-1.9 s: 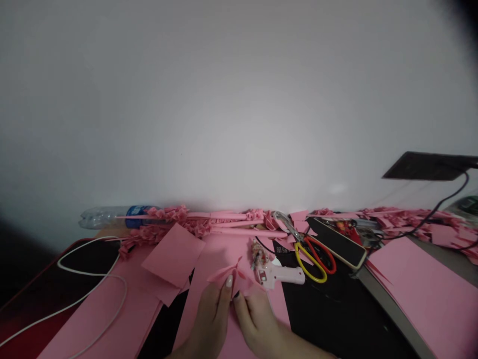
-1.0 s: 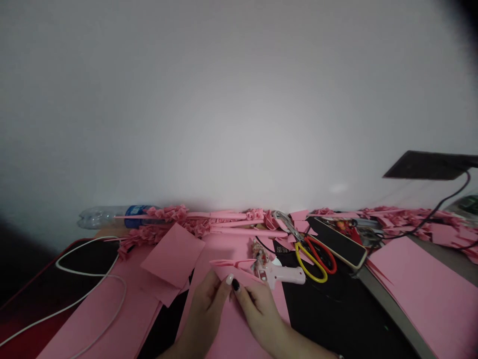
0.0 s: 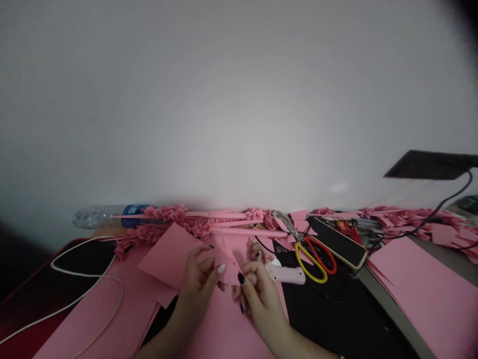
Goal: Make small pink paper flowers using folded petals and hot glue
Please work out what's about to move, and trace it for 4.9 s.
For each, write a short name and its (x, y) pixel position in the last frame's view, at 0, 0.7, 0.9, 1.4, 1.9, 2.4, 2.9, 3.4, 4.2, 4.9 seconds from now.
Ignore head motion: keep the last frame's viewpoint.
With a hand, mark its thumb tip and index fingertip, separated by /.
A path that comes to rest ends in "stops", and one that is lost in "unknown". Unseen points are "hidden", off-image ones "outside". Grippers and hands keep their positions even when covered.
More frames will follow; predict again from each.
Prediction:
small folded pink paper: (227, 263) (233, 276) (234, 276) (238, 275) (234, 277) (234, 279) (231, 280) (233, 283) (230, 283) (230, 287)
left hand: (222, 263)/(214, 250) (230, 269)/(223, 280) (228, 272)/(228, 274) (227, 273)/(229, 263) (230, 270)/(237, 269) (227, 270)/(236, 272) (226, 269)/(231, 278) (232, 271)/(233, 287) (232, 272)/(224, 290) (229, 269)/(228, 280)
right hand: (241, 273)/(242, 279) (237, 280)/(239, 266) (237, 279)/(243, 285) (237, 279)/(237, 277) (236, 278)/(233, 284) (242, 276)/(243, 295) (238, 276)/(243, 293) (246, 276)/(240, 297) (237, 279)/(243, 301) (236, 279)/(242, 302)

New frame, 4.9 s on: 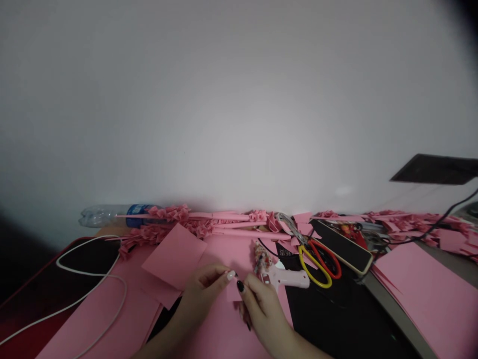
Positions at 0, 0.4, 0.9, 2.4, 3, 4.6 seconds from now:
small folded pink paper: (234, 289) (233, 289) (233, 289) (232, 279) (232, 279) (238, 301)
left hand: (233, 271)/(232, 282) (233, 272)/(232, 285) (232, 272)/(230, 286) (234, 275)/(236, 263) (236, 278)/(235, 262) (241, 304)/(243, 266)
right hand: (240, 281)/(245, 305) (240, 281)/(245, 305) (240, 282)/(245, 306) (246, 276)/(250, 290) (247, 275)/(249, 283) (250, 283)/(252, 305)

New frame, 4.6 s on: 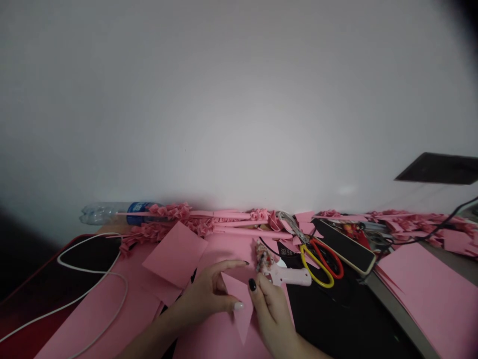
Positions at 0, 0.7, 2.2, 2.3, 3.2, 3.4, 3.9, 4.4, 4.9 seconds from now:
small folded pink paper: (240, 300) (230, 282) (232, 293) (231, 291) (228, 277) (229, 275) (230, 272) (232, 269) (235, 271)
left hand: (243, 303)/(244, 265) (243, 289)/(236, 296) (239, 272)/(238, 289) (238, 272)/(238, 284) (233, 263)/(226, 273) (234, 267)/(228, 260) (235, 264)/(225, 254) (236, 267)/(227, 252) (239, 268)/(232, 255)
right hand: (252, 282)/(254, 304) (237, 296)/(244, 312) (237, 286)/(244, 304) (235, 288)/(243, 307) (235, 298)/(244, 311) (235, 297)/(245, 312) (245, 286)/(251, 299) (248, 285)/(253, 300) (254, 281)/(253, 297)

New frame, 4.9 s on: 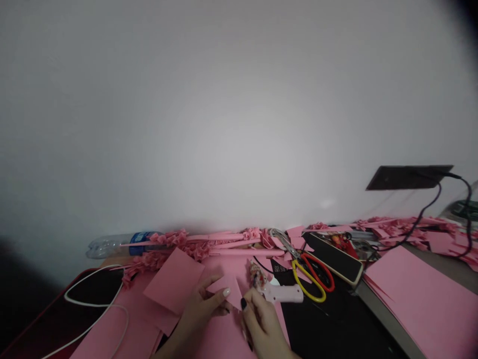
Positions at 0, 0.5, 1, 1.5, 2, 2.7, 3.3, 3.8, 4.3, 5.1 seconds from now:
small folded pink paper: (228, 290) (230, 292) (229, 288) (231, 293) (222, 295) (227, 309) (227, 309) (228, 311) (230, 322) (237, 340)
left hand: (231, 286)/(228, 275) (232, 291)/(226, 277) (230, 285)/(224, 273) (232, 288)/(227, 276) (225, 292)/(218, 277) (230, 306)/(224, 285) (229, 309)/(225, 288) (232, 308)/(227, 292) (238, 333)/(235, 315) (242, 355)/(242, 329)
right hand: (244, 297)/(246, 315) (245, 294)/(245, 310) (265, 295)/(258, 292) (294, 294)/(277, 272) (294, 294)/(270, 276) (249, 329)/(239, 314) (253, 340)/(235, 311) (252, 338)/(235, 311) (242, 340)/(239, 345) (241, 332)/(253, 339)

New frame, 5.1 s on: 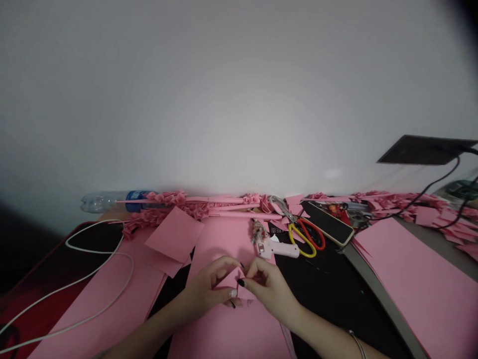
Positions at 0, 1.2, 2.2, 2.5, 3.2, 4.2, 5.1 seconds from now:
small folded pink paper: (236, 284) (239, 284) (238, 287) (236, 292) (237, 287) (241, 272) (235, 268)
left hand: (240, 294)/(241, 276) (244, 286)/(241, 270) (245, 291)/(241, 274) (238, 277)/(239, 273) (234, 272)/(224, 288) (229, 268)/(227, 277) (238, 273)/(230, 268)
right hand: (240, 278)/(251, 284) (240, 269)/(251, 278) (238, 272)/(251, 292) (237, 278)/(251, 293) (232, 290)/(240, 305) (246, 268)/(248, 270) (252, 263)/(252, 261)

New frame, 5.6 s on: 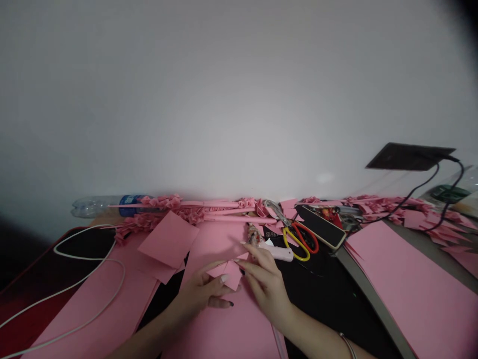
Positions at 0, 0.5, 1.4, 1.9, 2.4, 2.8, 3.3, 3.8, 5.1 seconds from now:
small folded pink paper: (229, 273) (227, 271) (222, 273) (231, 263) (231, 275) (231, 278) (229, 271) (234, 267) (231, 267)
left hand: (228, 274)/(233, 265) (226, 267)/(228, 258) (235, 280)/(229, 254) (237, 273)/(237, 244) (241, 284)/(242, 252) (240, 287)/(244, 255) (238, 280)/(237, 249) (238, 271)/(233, 291) (234, 276)/(238, 256)
right hand: (249, 269)/(234, 263) (243, 276)/(228, 272) (244, 286)/(223, 277) (244, 251)/(246, 259) (230, 267)/(231, 289) (230, 267)/(237, 296) (231, 262)/(229, 290) (236, 262)/(247, 278) (237, 263)/(244, 274)

